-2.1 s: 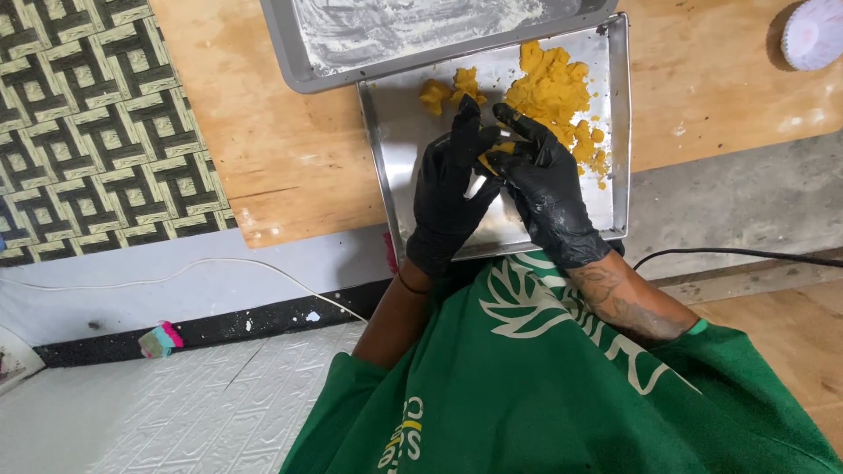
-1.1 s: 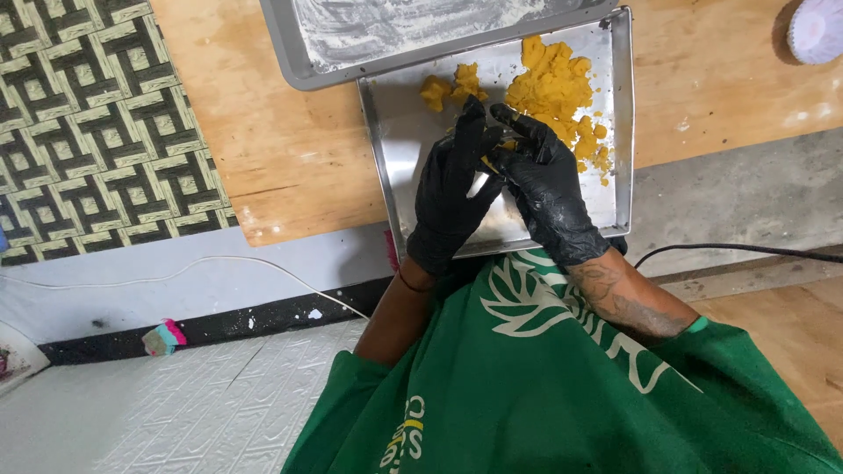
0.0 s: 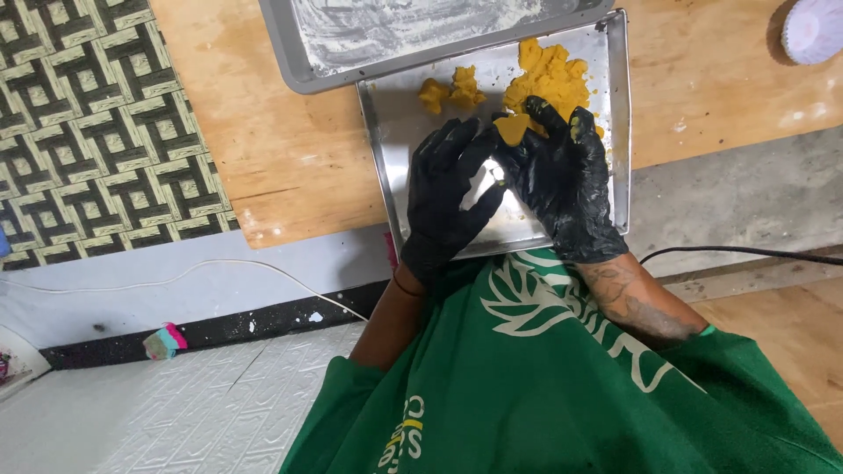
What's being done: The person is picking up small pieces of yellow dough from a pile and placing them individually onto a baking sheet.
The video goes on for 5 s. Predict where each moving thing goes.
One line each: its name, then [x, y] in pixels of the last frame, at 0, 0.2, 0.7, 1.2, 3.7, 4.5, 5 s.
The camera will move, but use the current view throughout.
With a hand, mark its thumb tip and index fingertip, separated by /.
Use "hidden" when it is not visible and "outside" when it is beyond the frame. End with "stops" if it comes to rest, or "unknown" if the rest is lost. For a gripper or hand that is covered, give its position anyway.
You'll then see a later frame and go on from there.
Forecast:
triangular yellow dough piece: [511, 128] [507, 130] [474, 72] outside hidden hidden hidden
left hand: [506, 180]/[490, 134] [507, 159]/[502, 118] [472, 81]/[465, 49] outside outside outside outside
right hand: [575, 104]/[531, 96] [578, 114]/[524, 97] [563, 122]/[513, 119] [553, 134]/[515, 124] [559, 120]/[528, 107] stops

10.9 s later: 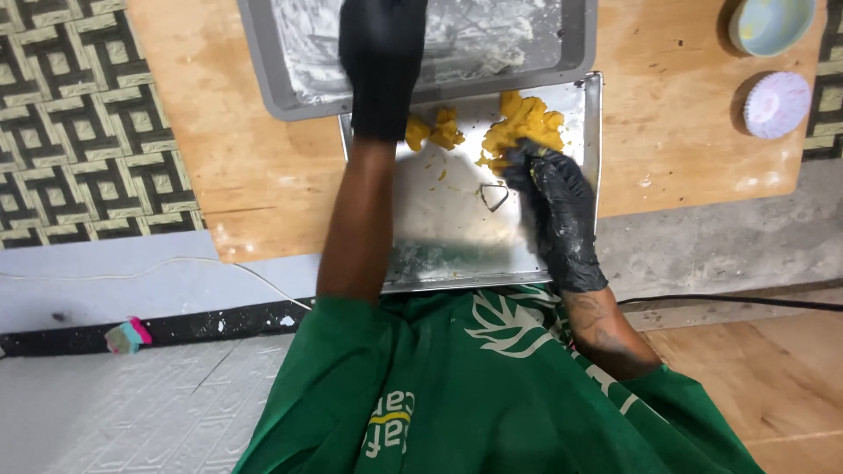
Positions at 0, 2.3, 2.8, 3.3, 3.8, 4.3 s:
small metal cookie cutter: [494, 196] [494, 196] [500, 205] [505, 214] [459, 202] [408, 189]
small yellow dough chunk: [447, 129] [410, 138] [412, 151] stops
yellow dough lump: hidden hidden [509, 201] [545, 186] [533, 219] hidden
left hand: [404, 7]/outside [414, 149]/[406, 117] [414, 173]/[398, 126] [505, 232]/[516, 201] [481, 216]/[476, 183] [416, 195]/[387, 178]
right hand: [533, 155]/[530, 138] [471, 216]/[436, 225] [531, 174]/[507, 174] [596, 166]/[575, 172] [531, 212]/[517, 189] [458, 275]/[447, 222]

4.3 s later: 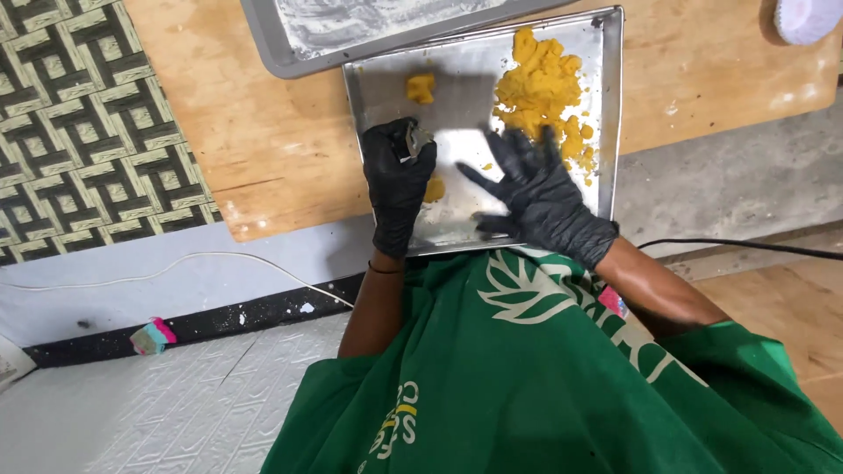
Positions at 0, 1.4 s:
right hand: [477, 219]/[462, 163] [452, 198]/[476, 111]

